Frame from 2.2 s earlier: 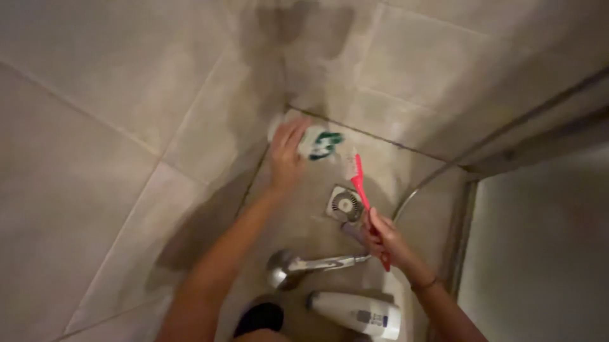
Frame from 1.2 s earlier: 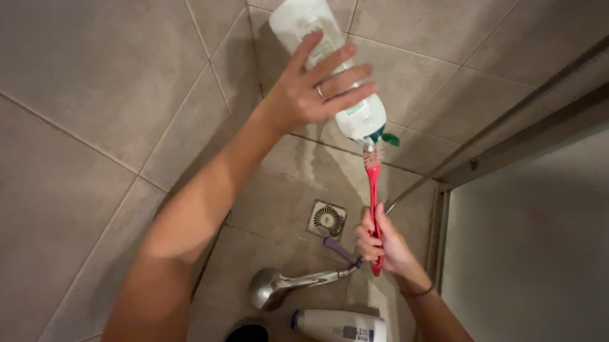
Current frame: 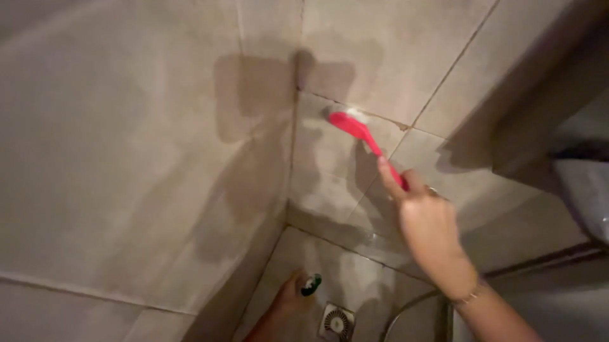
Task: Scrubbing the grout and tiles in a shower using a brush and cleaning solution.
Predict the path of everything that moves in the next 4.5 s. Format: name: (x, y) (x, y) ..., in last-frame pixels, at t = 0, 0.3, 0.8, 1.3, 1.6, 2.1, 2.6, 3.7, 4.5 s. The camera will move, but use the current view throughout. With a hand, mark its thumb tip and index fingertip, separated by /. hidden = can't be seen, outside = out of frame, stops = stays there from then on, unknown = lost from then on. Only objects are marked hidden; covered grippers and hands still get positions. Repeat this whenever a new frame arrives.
red scrub brush: (383, 160) (350, 150) (344, 140) (316, 143) (313, 136) (335, 148) (414, 190) (372, 230) (315, 113)
white bottle with green cap: (304, 289) (300, 287) (292, 283) stops
left hand: (312, 291)/(306, 271) (317, 250)/(325, 246) (382, 245)/(383, 243) (385, 254)/(383, 251) (375, 258)/(374, 249) (348, 230)/(362, 232) (366, 238)/(371, 240) (380, 216)/(383, 205) (318, 124)/(319, 119)
right hand: (406, 196)/(383, 159) (370, 179)/(345, 141) (364, 166)/(336, 122) (323, 168)/(312, 134) (318, 161)/(313, 134) (340, 172)/(341, 138) (419, 213)/(411, 217) (371, 255)/(361, 261) (337, 309)/(333, 299)

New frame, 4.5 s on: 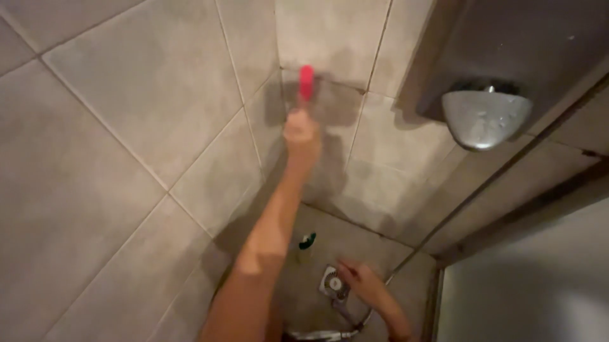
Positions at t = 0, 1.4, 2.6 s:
red scrub brush: (304, 109) (298, 136) (346, 139)
left hand: (308, 117)/(308, 113) (302, 130)/(305, 132) (335, 105)/(346, 119)
right hand: (340, 269)/(338, 263) (351, 280)/(344, 272) (335, 319)/(336, 311)

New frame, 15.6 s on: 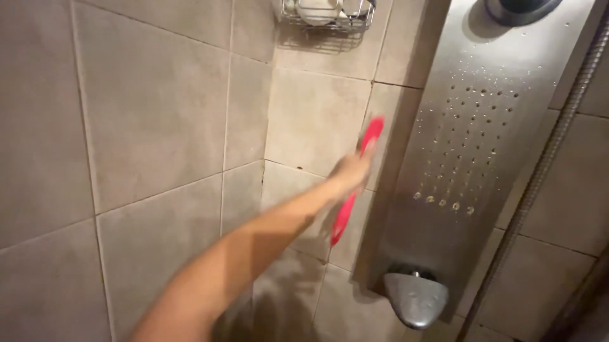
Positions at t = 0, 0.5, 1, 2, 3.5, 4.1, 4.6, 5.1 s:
red scrub brush: (356, 179) (348, 185) (355, 189) (391, 146) (365, 98) (359, 98) (365, 94) (363, 91)
left hand: (373, 136)/(366, 168) (369, 146)/(359, 176) (367, 149)/(363, 176) (403, 120)/(404, 148) (414, 104)/(392, 98) (410, 112)/(393, 103) (416, 104)/(386, 102) (412, 103)/(385, 97)

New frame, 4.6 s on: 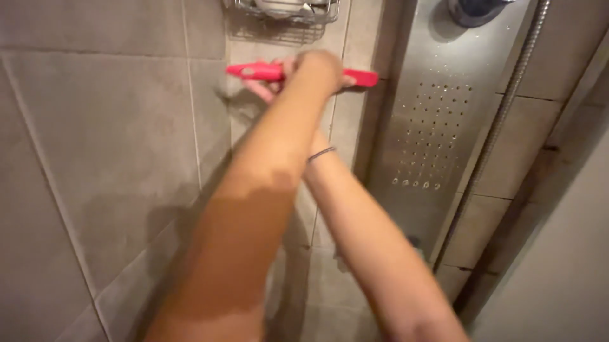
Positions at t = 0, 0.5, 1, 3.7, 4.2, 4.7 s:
red scrub brush: (303, 74) (300, 70) (292, 75) (504, 142) (544, 163) (543, 198)
right hand: (285, 60)/(276, 61) (289, 58)/(276, 59) (281, 59)/(270, 62) (507, 150)/(498, 162) (544, 172)/(528, 194) (546, 206)/(535, 229)

